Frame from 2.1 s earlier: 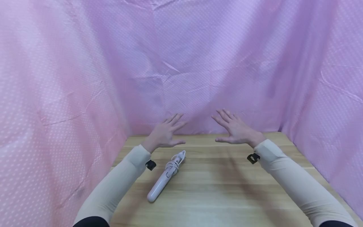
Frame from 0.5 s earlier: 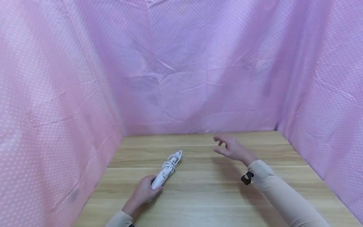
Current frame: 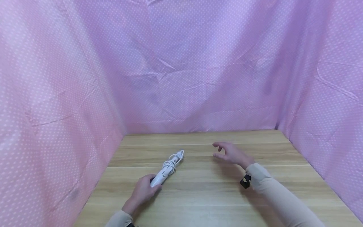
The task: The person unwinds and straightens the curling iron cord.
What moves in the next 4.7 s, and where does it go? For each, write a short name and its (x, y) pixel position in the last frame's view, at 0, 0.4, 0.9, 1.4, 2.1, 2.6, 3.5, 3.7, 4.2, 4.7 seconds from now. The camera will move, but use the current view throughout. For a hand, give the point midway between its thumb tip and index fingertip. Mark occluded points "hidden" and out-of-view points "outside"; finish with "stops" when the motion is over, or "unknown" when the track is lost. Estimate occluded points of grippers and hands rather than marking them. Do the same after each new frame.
white curling iron with cord: (164, 172) (167, 172) (178, 168) (189, 165) (194, 160) (194, 150) stops
left hand: (158, 184) (158, 181) (167, 176) (179, 171) (185, 164) (184, 155) stops
right hand: (212, 151) (212, 154) (212, 156) (213, 160) (218, 158) (219, 148) (220, 146) (218, 146) (218, 143) (220, 142)

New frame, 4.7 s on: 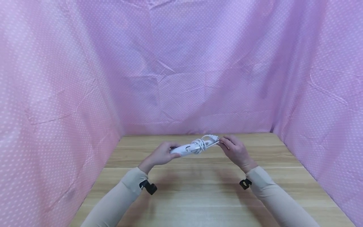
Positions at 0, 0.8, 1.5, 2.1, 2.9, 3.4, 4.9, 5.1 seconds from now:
white curling iron with cord: (191, 148) (191, 144) (192, 131) (192, 129) (191, 133) (186, 135) (191, 128) (193, 124)
left hand: (180, 153) (178, 149) (180, 138) (181, 136) (179, 140) (173, 142) (177, 133) (180, 130)
right hand: (218, 143) (220, 140) (213, 138) (205, 135) (222, 125) (232, 125) (196, 145) (192, 146)

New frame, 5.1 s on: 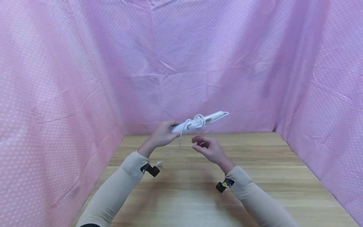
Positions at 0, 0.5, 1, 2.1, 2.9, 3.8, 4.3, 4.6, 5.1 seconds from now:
white curling iron with cord: (193, 124) (199, 116) (203, 112) (189, 122) (183, 126) (168, 138) (160, 127) (157, 126) (157, 145)
left hand: (181, 129) (186, 121) (190, 117) (175, 127) (168, 130) (153, 140) (146, 133) (142, 132) (142, 147)
right hand: (192, 144) (190, 143) (189, 140) (227, 122) (240, 127) (266, 119) (270, 125) (280, 125) (295, 124)

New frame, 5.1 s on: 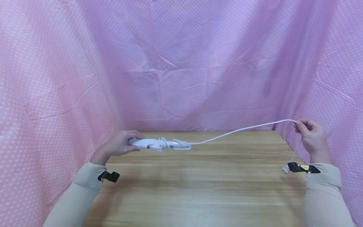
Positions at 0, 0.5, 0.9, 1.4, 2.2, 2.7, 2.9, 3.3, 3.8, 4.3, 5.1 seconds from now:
white curling iron with cord: (156, 144) (152, 132) (158, 126) (164, 124) (172, 120) (175, 117) (177, 117) (179, 116) (179, 116) (174, 115) (175, 134)
left hand: (140, 146) (138, 137) (143, 131) (149, 129) (157, 126) (160, 124) (162, 123) (163, 123) (164, 122) (160, 121) (160, 136)
right hand: (298, 124) (289, 137) (271, 145) (261, 144) (234, 124) (214, 125) (206, 126) (197, 127) (197, 126) (208, 135) (243, 120)

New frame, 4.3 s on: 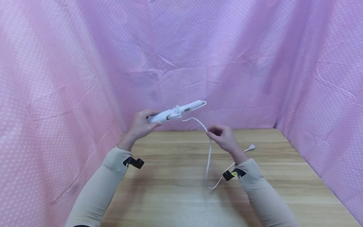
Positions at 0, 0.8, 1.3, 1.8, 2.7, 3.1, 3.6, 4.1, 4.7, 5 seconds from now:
white curling iron with cord: (173, 113) (174, 132) (162, 121) (158, 127) (151, 130) (144, 120) (148, 134) (162, 130) (168, 125) (169, 124)
left hand: (159, 119) (159, 134) (148, 126) (143, 131) (135, 135) (129, 127) (133, 138) (146, 134) (153, 129) (153, 128)
right hand: (207, 133) (242, 117) (249, 124) (273, 117) (284, 127) (284, 132) (291, 129) (265, 146) (254, 139) (247, 130)

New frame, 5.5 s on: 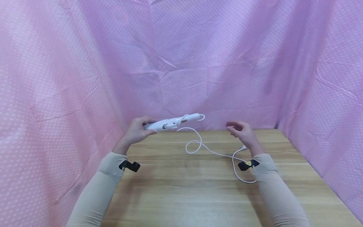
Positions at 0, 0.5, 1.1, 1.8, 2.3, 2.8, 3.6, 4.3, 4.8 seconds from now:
white curling iron with cord: (170, 123) (172, 121) (174, 121) (168, 121) (168, 133) (163, 132) (148, 116) (143, 118) (150, 138)
left hand: (155, 127) (156, 127) (160, 126) (154, 126) (154, 136) (150, 136) (136, 125) (130, 129) (139, 146)
right hand: (227, 127) (206, 131) (195, 139) (217, 135) (242, 120) (246, 126) (247, 142) (248, 151) (246, 141)

